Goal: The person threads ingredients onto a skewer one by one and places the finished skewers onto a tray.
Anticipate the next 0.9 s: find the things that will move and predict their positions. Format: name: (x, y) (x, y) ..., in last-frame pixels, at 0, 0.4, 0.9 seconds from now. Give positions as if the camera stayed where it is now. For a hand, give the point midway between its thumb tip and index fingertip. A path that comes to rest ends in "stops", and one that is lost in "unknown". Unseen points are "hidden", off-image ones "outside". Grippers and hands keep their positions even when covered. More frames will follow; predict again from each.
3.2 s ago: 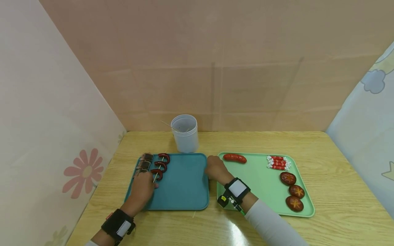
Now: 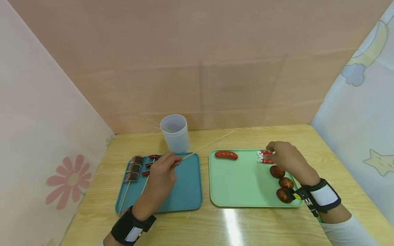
thin bamboo skewer: (195, 152) (189, 158) hidden
right hand: (268, 159) (277, 179) unknown

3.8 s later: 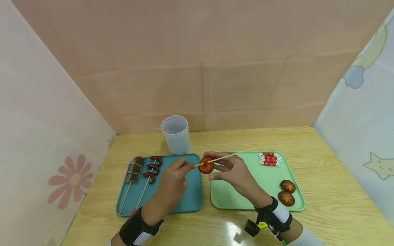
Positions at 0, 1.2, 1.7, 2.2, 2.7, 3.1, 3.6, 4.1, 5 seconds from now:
brown shiitake mushroom: (206, 165) (178, 165) (185, 166) (193, 169) (193, 168) (195, 168) (199, 167) (182, 164) (183, 166)
brown shiitake mushroom: (288, 186) (281, 182) (254, 152) (237, 147) (232, 148) (228, 151) (216, 158) (198, 154) (199, 157)
brown shiitake mushroom: (286, 198) (286, 198) (286, 198) (286, 198) (286, 198) (286, 198) (286, 198) (286, 198) (263, 177)
thin bamboo skewer: (214, 161) (181, 161) (188, 163) (199, 164) (199, 163) (200, 163) (204, 163) (186, 159) (187, 161)
left hand: (190, 170) (163, 172) (170, 173) (178, 175) (177, 175) (180, 174) (184, 172) (166, 170) (167, 173)
right hand: (213, 165) (285, 190) (260, 153) (241, 147) (237, 150) (230, 152) (222, 159) (276, 192) (262, 181)

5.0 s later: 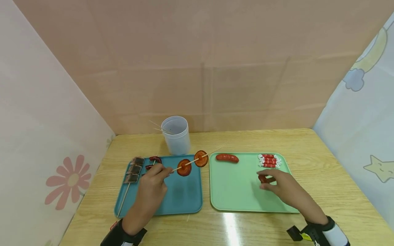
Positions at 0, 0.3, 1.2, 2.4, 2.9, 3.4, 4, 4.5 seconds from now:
brown shiitake mushroom: (184, 167) (189, 171) (192, 174) (178, 180) (160, 185) stops
brown shiitake mushroom: (201, 159) (207, 164) (209, 166) (190, 167) (165, 170) stops
brown shiitake mushroom: (264, 179) (246, 161) (236, 156) (199, 157) (168, 160) stops
thin bamboo skewer: (188, 163) (194, 168) (197, 170) (179, 178) (159, 184) stops
left hand: (168, 174) (173, 177) (176, 179) (169, 193) (156, 203) (155, 205) (161, 191) (167, 136)
right hand: (263, 183) (251, 158) (240, 153) (211, 164) (204, 172) (206, 172) (196, 158) (166, 133)

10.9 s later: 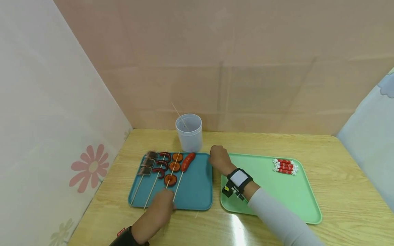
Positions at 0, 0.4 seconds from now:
right hand: (216, 156) (195, 121)

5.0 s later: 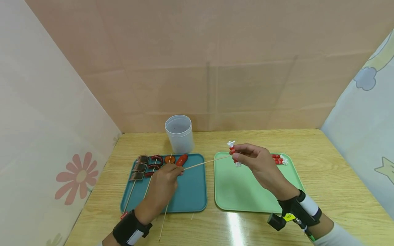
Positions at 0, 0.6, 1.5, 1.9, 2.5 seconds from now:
red and white enoki roll: (234, 153) (211, 165) (195, 163) (188, 162) (196, 164)
red and white enoki roll: (278, 162) (278, 162) (275, 162) (274, 161) (235, 152)
thin bamboo skewer: (195, 165) (206, 166) (192, 164) (186, 162) (194, 164)
left hand: (182, 173) (192, 173) unknown
right hand: (236, 156) (215, 165) (281, 167) (279, 164) (242, 152)

